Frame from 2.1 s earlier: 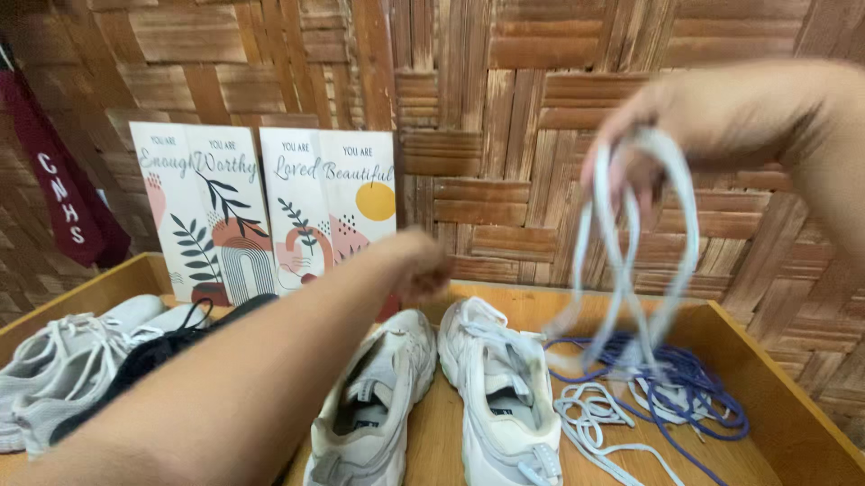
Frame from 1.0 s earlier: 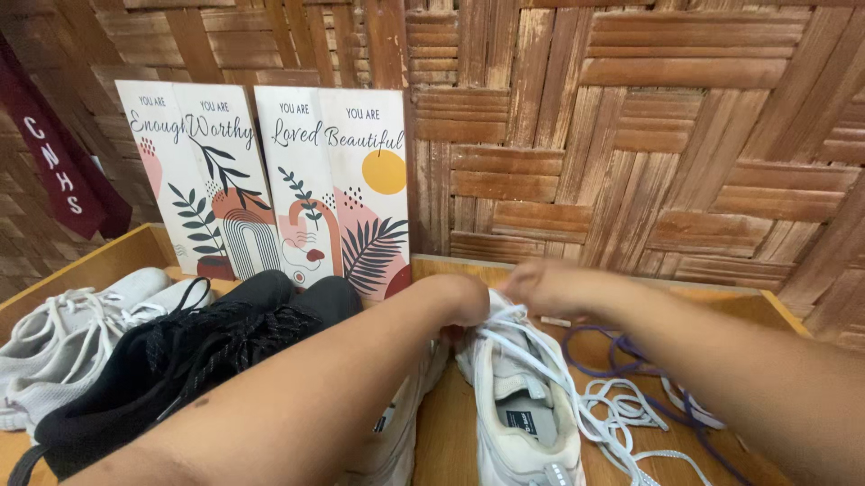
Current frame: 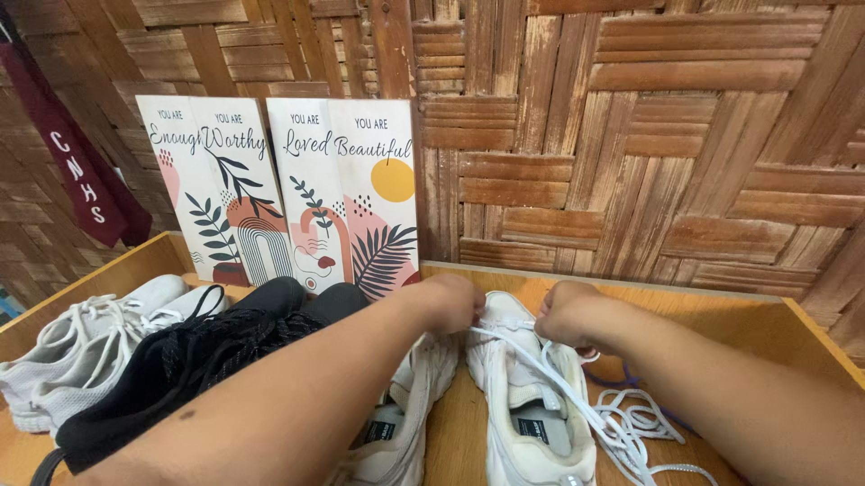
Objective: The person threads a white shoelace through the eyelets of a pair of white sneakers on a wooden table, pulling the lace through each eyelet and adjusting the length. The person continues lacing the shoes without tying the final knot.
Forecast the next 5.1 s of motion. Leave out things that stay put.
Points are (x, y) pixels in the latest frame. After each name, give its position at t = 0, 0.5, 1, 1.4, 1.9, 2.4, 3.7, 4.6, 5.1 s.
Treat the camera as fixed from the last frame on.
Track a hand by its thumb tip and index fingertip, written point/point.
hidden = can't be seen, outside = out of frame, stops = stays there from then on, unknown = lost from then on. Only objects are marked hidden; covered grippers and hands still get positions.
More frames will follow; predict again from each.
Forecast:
white shoelace: (543, 364) (568, 334) (564, 129) (588, 76) (593, 111) (640, 272) (604, 310) (532, 251) (490, 294)
left hand: (469, 319)/(473, 318) (525, 255)/(517, 266) outside outside outside (498, 298)/(497, 262) (486, 336)/(481, 359) (415, 169)/(412, 189) (512, 270)/(519, 273)
right hand: (544, 330)/(544, 333) (533, 255)/(538, 265) outside outside outside (618, 231)/(595, 246) (610, 229)/(599, 208) (611, 304)/(609, 302) (543, 211)/(512, 192)

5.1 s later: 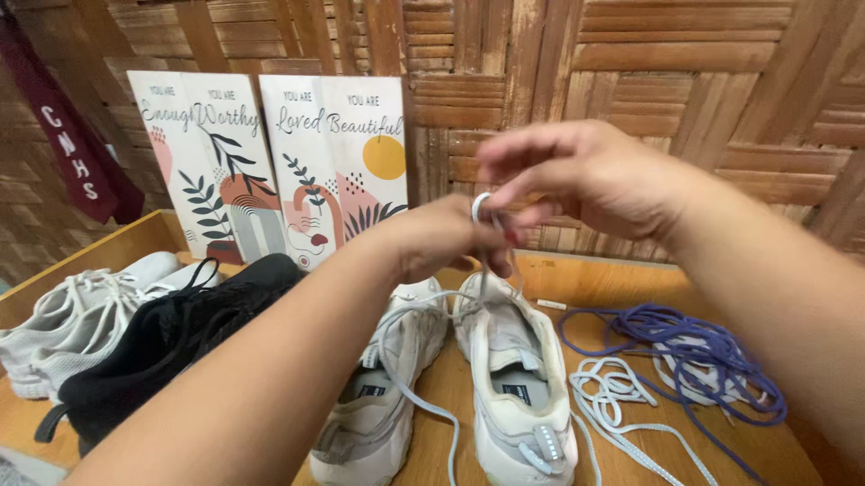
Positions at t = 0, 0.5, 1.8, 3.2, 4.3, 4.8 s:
white shoelace: (484, 263) (469, 269) (557, 258) (578, 243) (565, 315) (488, 302)
left hand: (505, 240)/(512, 244) (488, 214)/(498, 219) (501, 193)/(499, 209) (477, 215)/(478, 224) (504, 309)/(481, 305) (476, 318)/(475, 306)
right hand: (536, 183)/(508, 165) (521, 278)/(514, 290) (536, 193)/(527, 218) (628, 253)/(643, 279) (521, 273)/(519, 275) (495, 303)/(496, 310)

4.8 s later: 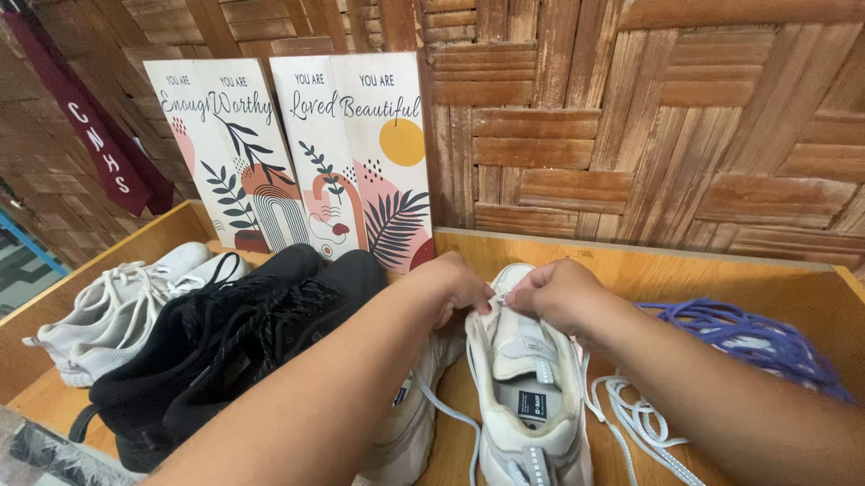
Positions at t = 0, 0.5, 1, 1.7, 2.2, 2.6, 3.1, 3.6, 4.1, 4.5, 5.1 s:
white shoelace: (503, 297) (495, 305) (507, 302) (447, 248) (488, 306) (460, 284) (438, 310) (481, 311) (444, 308) (487, 312) (504, 288)
white sneaker: (527, 385) (532, 383) (536, 382) (534, 387) (523, 410) (528, 410) (522, 406) (525, 404) (527, 410) (519, 407) (534, 397)
left hand: (489, 314)/(489, 300) (496, 302)/(494, 304) (481, 293)/(482, 298) (351, 137)/(355, 132) (472, 308)/(464, 294) (411, 216)/(420, 227) (417, 227)/(408, 218) (450, 289)/(445, 281) (374, 259)/(363, 262) (460, 292)/(465, 288) (480, 297)/(481, 298)
right hand: (510, 299)/(511, 306) (508, 304)/(514, 315) (525, 301)/(531, 292) (513, 311)/(533, 275) (528, 341)/(521, 323) (564, 327)/(565, 313) (555, 323)/(562, 308) (559, 324)/(568, 308) (561, 328)/(573, 311) (534, 305)/(532, 306) (510, 317)/(514, 316)

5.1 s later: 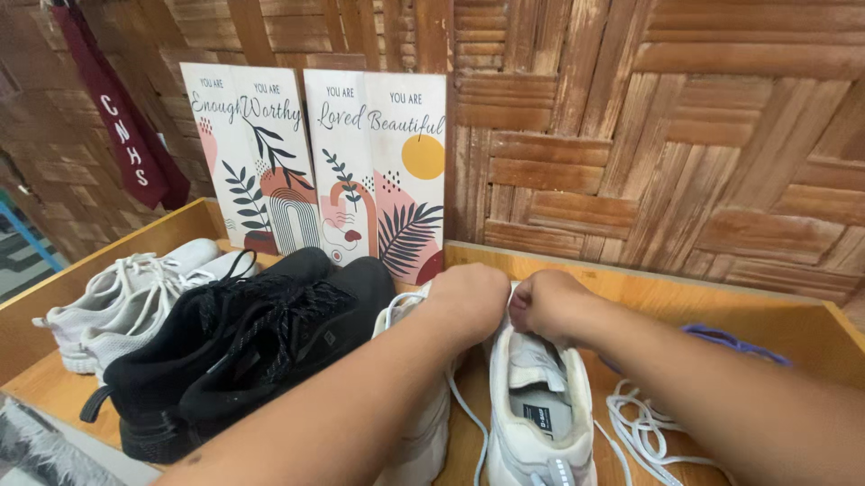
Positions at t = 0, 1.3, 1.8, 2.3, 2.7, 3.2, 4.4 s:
white shoelace: (511, 294) (527, 308) (512, 305) (487, 289) (517, 211) (533, 225) (532, 238)
left hand: (489, 301)/(489, 302) (506, 315)/(481, 304) (518, 297)/(514, 294) (542, 199)/(533, 207) (525, 274)/(529, 261) (544, 173)/(549, 189) (509, 170)/(529, 186)
right hand: (515, 323)/(518, 322) (568, 327)/(560, 290) (553, 323)/(549, 292) (521, 245)/(511, 254) (556, 111)/(539, 142) (638, 141)/(622, 161) (549, 145)/(532, 157)

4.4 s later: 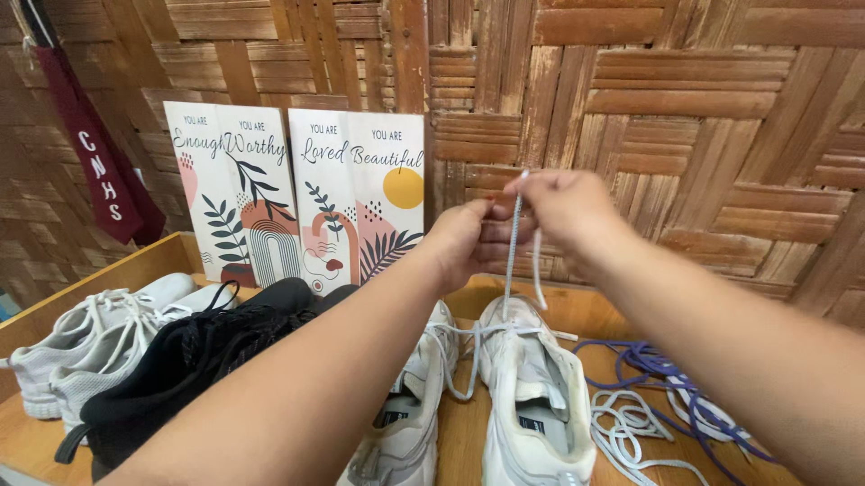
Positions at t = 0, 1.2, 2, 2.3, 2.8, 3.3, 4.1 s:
white shoelace: (510, 263) (472, 262) (485, 253) (484, 286) (470, 339) (534, 329) (552, 330)
white sneaker: (532, 400) (532, 400) (532, 400) (532, 400) (525, 410) (544, 422) (545, 419)
left hand: (487, 203)/(505, 217) (526, 170)/(526, 190) (466, 276)/(470, 283) (496, 223)/(507, 221) (513, 287)/(513, 289) (527, 331)/(520, 331) (538, 331)/(536, 333)
right hand: (521, 181)/(507, 191) (556, 111)/(539, 123) (574, 148)/(561, 155) (526, 184)/(511, 187) (520, 357)/(539, 339) (563, 353)/(545, 340) (565, 353)/(551, 343)

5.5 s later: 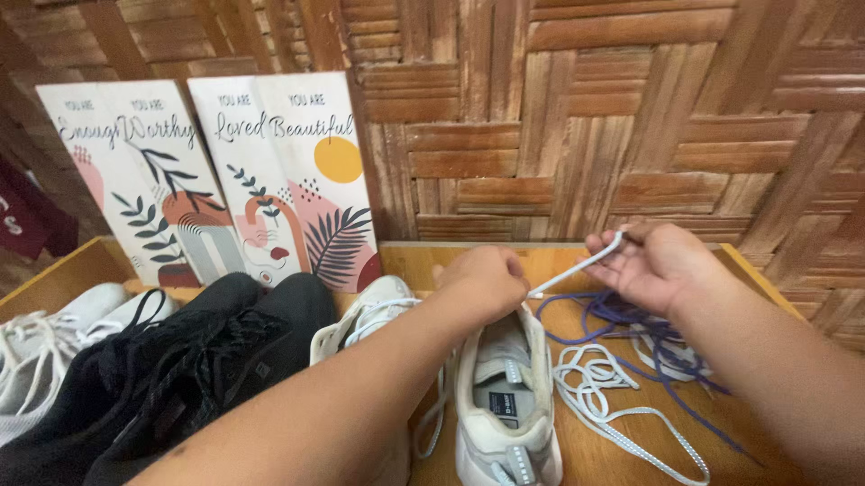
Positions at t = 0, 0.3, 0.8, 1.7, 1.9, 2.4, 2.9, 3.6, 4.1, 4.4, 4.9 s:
white shoelace: (568, 273) (549, 278) (583, 238) (565, 280) (592, 251) (509, 305) (547, 296) (515, 306) (503, 305) (521, 308) (519, 312)
left hand: (517, 291)/(514, 286) (535, 274)/(537, 286) (524, 313)/(526, 303) (529, 321)/(523, 307) (529, 322)/(522, 308) (484, 285)/(493, 284) (491, 278)/(488, 293) (465, 305)/(463, 303) (439, 323)/(421, 300) (501, 321)/(484, 313) (498, 317)/(501, 309)
right hand: (628, 226)/(614, 231) (561, 244)/(557, 253) (653, 167)/(659, 182) (596, 256)/(593, 270) (653, 201)/(644, 213) (525, 301)/(531, 301) (584, 283)/(580, 290) (548, 315)/(552, 302) (553, 321)/(555, 309) (540, 310)/(541, 301) (535, 319)/(537, 313)

